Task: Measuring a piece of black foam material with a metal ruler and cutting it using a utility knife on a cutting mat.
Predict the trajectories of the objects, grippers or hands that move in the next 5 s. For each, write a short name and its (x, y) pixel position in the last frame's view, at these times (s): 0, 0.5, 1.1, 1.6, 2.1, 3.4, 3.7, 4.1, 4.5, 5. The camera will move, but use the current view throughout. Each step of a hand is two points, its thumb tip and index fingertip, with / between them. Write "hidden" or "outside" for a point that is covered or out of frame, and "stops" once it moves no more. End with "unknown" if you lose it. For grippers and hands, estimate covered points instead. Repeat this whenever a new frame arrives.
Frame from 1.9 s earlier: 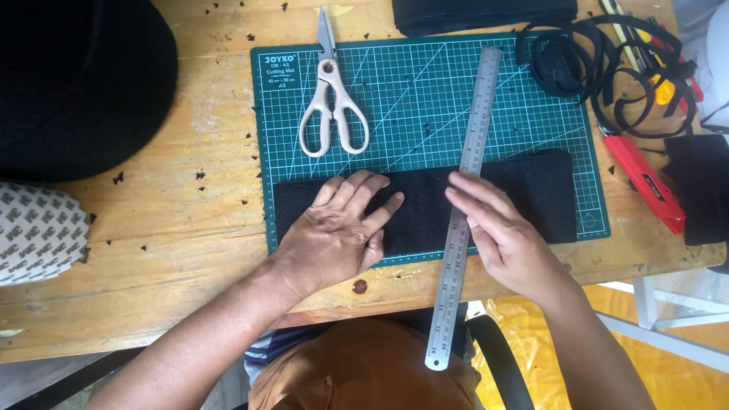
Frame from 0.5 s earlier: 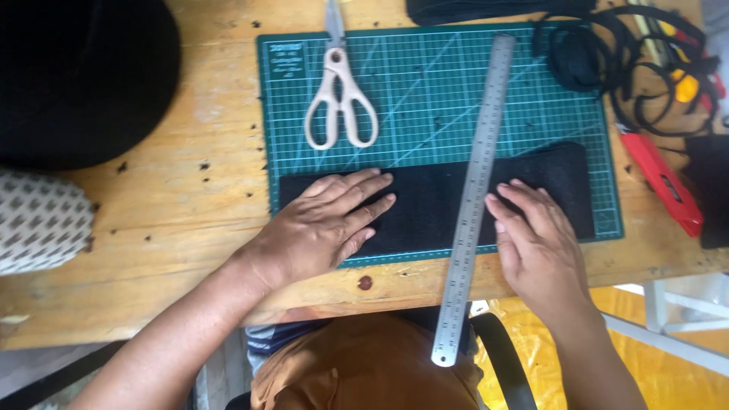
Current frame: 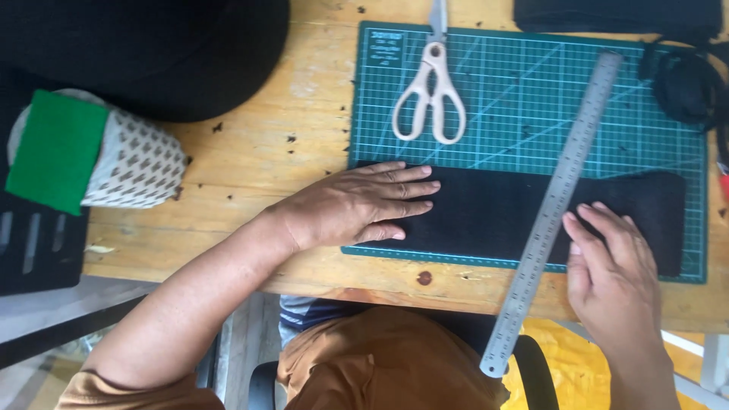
left hand: (404, 236)/(433, 205) (369, 241)/(401, 201) stops
right hand: (578, 248)/(567, 221) (578, 247)/(565, 220) (578, 245)/(567, 220) (576, 244)/(563, 218) (575, 246)/(563, 217) (521, 272)/(545, 231) (527, 271)/(546, 231) (535, 272)/(549, 230) (542, 269)/(554, 230) (549, 266)/(561, 226)

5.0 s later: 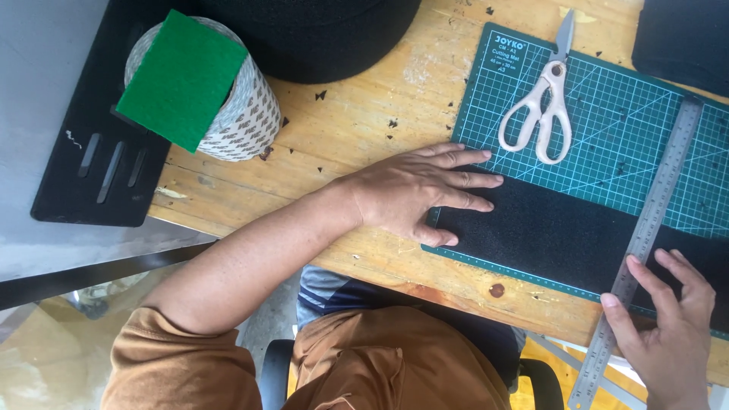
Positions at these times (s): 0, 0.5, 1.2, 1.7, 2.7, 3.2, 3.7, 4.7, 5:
left hand: (454, 244)/(493, 209) (454, 246)/(493, 209) (463, 245)/(498, 210) (468, 246)/(505, 210) stops
right hand: (607, 303)/(629, 267) (607, 303)/(628, 267) (604, 304)/(620, 265) (626, 299)/(627, 263) (622, 298)/(631, 260) stops

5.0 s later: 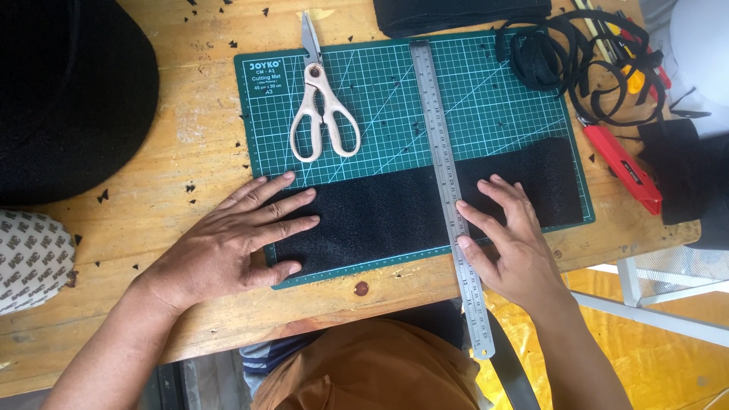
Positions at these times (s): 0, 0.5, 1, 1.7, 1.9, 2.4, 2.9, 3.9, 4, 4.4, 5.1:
left hand: (299, 269)/(318, 220) (299, 271)/(319, 221) (298, 272)/(319, 222) (320, 252)/(317, 221) (358, 218)/(348, 196) (468, 206)/(456, 148) (467, 207)/(451, 152) (462, 209)/(452, 152) (462, 209)/(453, 151) (465, 208)/(453, 149) (467, 226)/(451, 148)
right hand: (462, 241)/(458, 208) (463, 242)/(456, 208) (464, 244)/(460, 209) (462, 246)/(457, 207) (464, 243)/(458, 209) (467, 242)/(461, 206) (470, 238)/(464, 203) (471, 305)/(483, 272) (463, 312)/(480, 270) (463, 310)/(480, 271) (467, 308)/(481, 269)

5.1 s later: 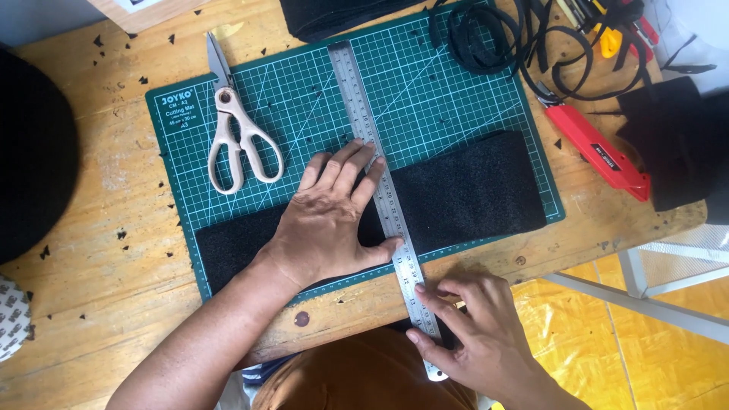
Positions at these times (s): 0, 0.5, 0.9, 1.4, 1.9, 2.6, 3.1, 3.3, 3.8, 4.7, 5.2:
red utility knife: (596, 149) (591, 146) (599, 141) (564, 187) (425, 221) (417, 218) (414, 218) stops
right hand: (408, 333)/(417, 293) (579, 164)/(604, 128) (590, 157)/(605, 131) (556, 233)/(563, 191) (410, 268)/(428, 213) (401, 263)/(419, 211) (399, 261)/(414, 209) (400, 260)/(414, 209) (395, 259)/(408, 207) stops

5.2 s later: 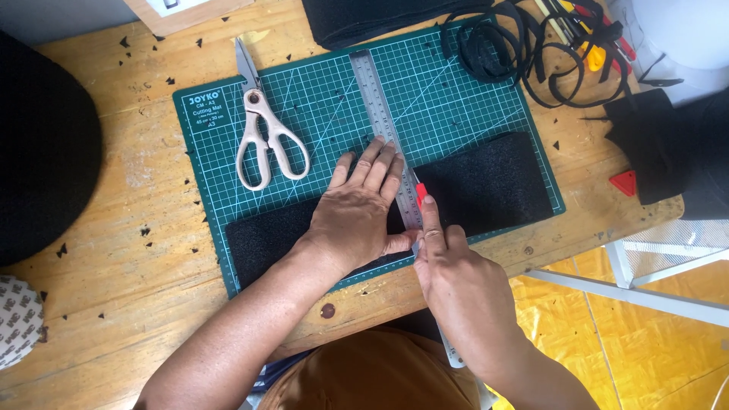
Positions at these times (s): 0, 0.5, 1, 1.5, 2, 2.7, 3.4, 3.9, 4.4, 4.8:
red utility knife: (427, 211) (428, 214) (431, 222) (435, 233) (438, 244) (445, 263) (451, 280) (453, 287) (458, 297) (467, 310)
right hand: (418, 252)/(428, 199) (420, 252)/(429, 201) (425, 259)/(433, 210) (427, 277)/(437, 223) (430, 288)/(441, 235) (437, 306)/(447, 255) (441, 326)/(453, 274) (443, 331)/(455, 280) (449, 343)/(458, 292) (460, 353)/(471, 301)

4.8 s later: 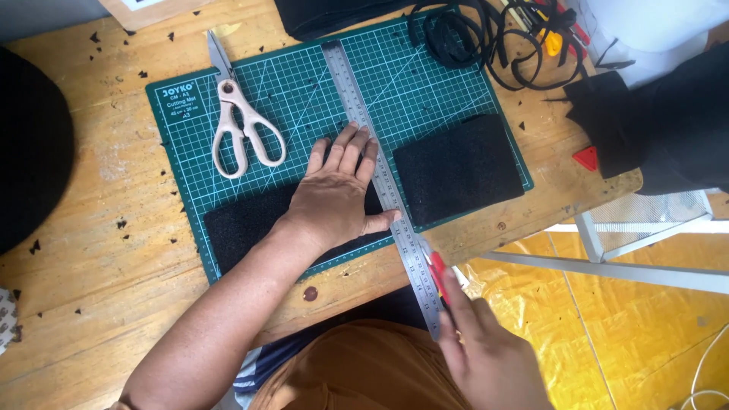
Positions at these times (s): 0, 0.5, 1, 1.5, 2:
red utility knife: (443, 280) (550, 162) (538, 149) (548, 170) (548, 170)
left hand: (401, 216)/(375, 141) (401, 214)/(376, 139) (401, 216)/(375, 140) (352, 247)/(329, 176) (212, 314)/(193, 290)
right hand: (440, 325)/(447, 273) (542, 191)/(550, 151) (534, 183)/(535, 142) (530, 185)/(561, 138) (468, 221)/(471, 222)

